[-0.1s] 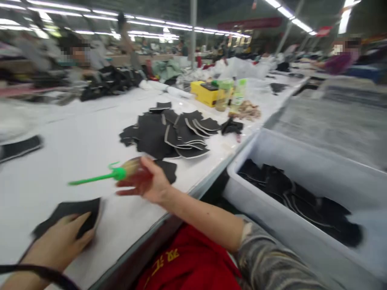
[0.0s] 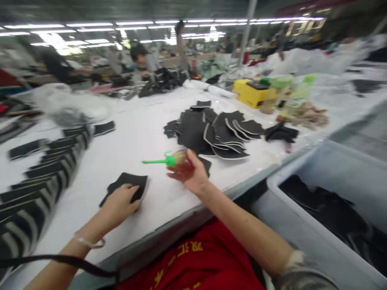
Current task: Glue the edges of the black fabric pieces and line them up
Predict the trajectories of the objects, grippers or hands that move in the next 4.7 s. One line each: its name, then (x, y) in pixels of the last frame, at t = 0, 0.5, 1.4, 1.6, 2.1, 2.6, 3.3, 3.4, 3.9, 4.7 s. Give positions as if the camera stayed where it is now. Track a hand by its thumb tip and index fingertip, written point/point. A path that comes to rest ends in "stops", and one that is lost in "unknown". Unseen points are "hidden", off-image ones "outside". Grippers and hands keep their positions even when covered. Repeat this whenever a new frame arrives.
glue squeeze bottle with green nozzle: (180, 163) (169, 160) (143, 168) (141, 173) (150, 165) (151, 173) (149, 187) (150, 181) (156, 171) (156, 174)
black fabric piece: (126, 189) (118, 191) (113, 190) (113, 191) (116, 191) stops
left hand: (136, 201)/(138, 192) (134, 203)/(135, 197) (132, 187)/(140, 182) (133, 188)/(139, 182) (136, 190)/(141, 183) (133, 195)/(138, 195) (132, 196)/(136, 198) (132, 195)/(137, 193) (132, 195)/(138, 190) (131, 195)/(138, 193)
right hand: (184, 151)/(175, 157) (169, 153)/(169, 153) (137, 179)/(139, 157) (136, 183)/(136, 162) (143, 173)/(146, 156) (144, 178)/(150, 162) (144, 190)/(148, 171) (145, 190)/(150, 171) (151, 179)/(156, 160) (152, 181)/(156, 163)

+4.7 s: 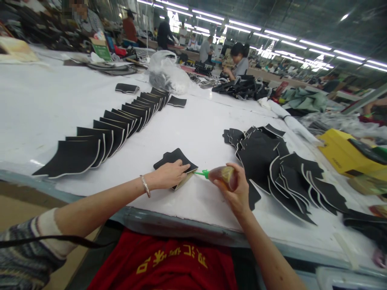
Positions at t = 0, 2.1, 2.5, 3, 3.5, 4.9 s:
glue squeeze bottle with green nozzle: (223, 176) (323, 167) (312, 165) (304, 163) (278, 155) (226, 152)
black fabric piece: (175, 165) (177, 100) stops
black fabric piece: (250, 194) (250, 194) (243, 192) (216, 163) (181, 158) (173, 154)
left hand: (184, 174)/(186, 175) (209, 120)/(206, 120) (244, 207)/(245, 186) (218, 158)/(218, 156) (182, 170)/(182, 166) (188, 157)/(189, 157)
right hand: (216, 180)/(227, 166) (324, 170)/(308, 153) (335, 168)/(312, 151) (325, 166)/(305, 152) (299, 154)/(278, 147) (219, 157)/(231, 142)

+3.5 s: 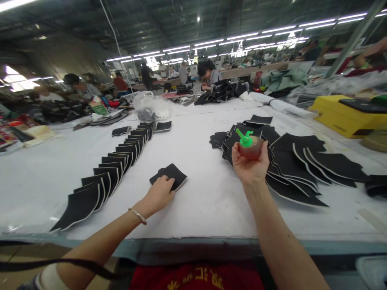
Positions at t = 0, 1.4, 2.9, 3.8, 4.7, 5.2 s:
glue squeeze bottle with green nozzle: (249, 147) (198, 160) (193, 164) (191, 177) (192, 174) (195, 170)
black fabric piece: (169, 178) (161, 176) (160, 177) stops
left hand: (173, 189)/(174, 184) (176, 174)/(180, 173) (174, 179)/(175, 183) (173, 180)/(173, 185) stops
right hand: (266, 139)/(246, 140) (192, 167)/(199, 150) (187, 169)/(194, 157) (187, 181)/(191, 166) (188, 179)/(193, 165) (190, 176)/(195, 162)

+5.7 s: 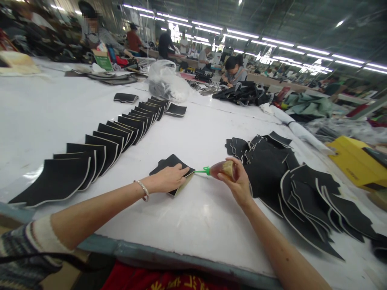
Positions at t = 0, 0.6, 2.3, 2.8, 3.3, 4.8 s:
glue squeeze bottle with green nozzle: (224, 170) (220, 182) (361, 198) outside (342, 224) (233, 193)
black fabric piece: (172, 172) (176, 175) hidden hidden (176, 110) (176, 110)
black fabric piece: hidden hidden hidden hidden (207, 171) (153, 190)
black fabric piece: hidden hidden hidden hidden (226, 190) (208, 170)
black fabric piece: hidden hidden hidden hidden (240, 198) (228, 178)
right hand: (218, 175)/(227, 161) (222, 177)/(220, 171) (386, 206)/(356, 182) outside (364, 230)/(341, 216) (248, 188)/(228, 184)

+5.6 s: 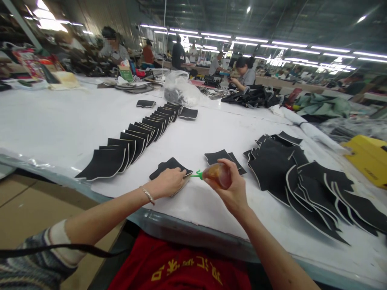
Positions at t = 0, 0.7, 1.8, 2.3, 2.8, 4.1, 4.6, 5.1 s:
glue squeeze bottle with green nozzle: (217, 175) (213, 173) (208, 187) (207, 188) (208, 188) (268, 155) (299, 163) (301, 163)
black fabric piece: (171, 171) (171, 171) (171, 174) (172, 174) (171, 174) (173, 181) (188, 116) (189, 114)
left hand: (184, 178)/(185, 177) (183, 180)/(185, 175) (182, 180)/(185, 174) (181, 181)/(185, 172) (181, 181)/(186, 173) (168, 166)/(163, 166) (180, 112)/(181, 115) (188, 110)/(187, 112)
right hand: (207, 178)/(218, 162) (204, 176)/(213, 160) (202, 189)/(210, 172) (202, 194)/(209, 175) (204, 193)/(210, 174) (278, 152)/(254, 147) (295, 164)/(283, 150) (286, 159)/(286, 151)

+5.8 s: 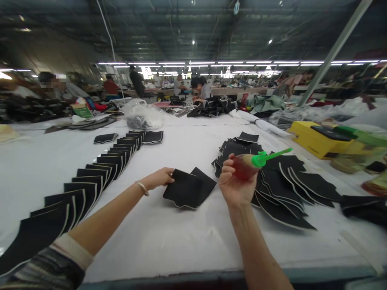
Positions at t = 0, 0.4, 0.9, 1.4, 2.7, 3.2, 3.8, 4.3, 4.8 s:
glue squeeze bottle with green nozzle: (244, 166) (222, 172) (203, 179) (203, 179) (172, 204) (177, 200) (174, 212) (175, 214) (171, 224)
black fabric piece: (183, 188) (146, 222) (145, 219) (139, 214) stops
left hand: (174, 182)/(179, 179) (155, 207)/(156, 197) (161, 222)/(156, 212) (152, 223)/(152, 224) (153, 214)/(159, 207) (153, 216)/(159, 205) (151, 218)/(159, 207) stops
right hand: (257, 162)/(234, 157) (235, 163)/(211, 164) (212, 168)/(195, 171) (210, 170)/(197, 171) (164, 212)/(170, 189) (168, 206)/(178, 186) (168, 214)/(176, 194) (167, 225)/(175, 201) (167, 228)/(175, 203)

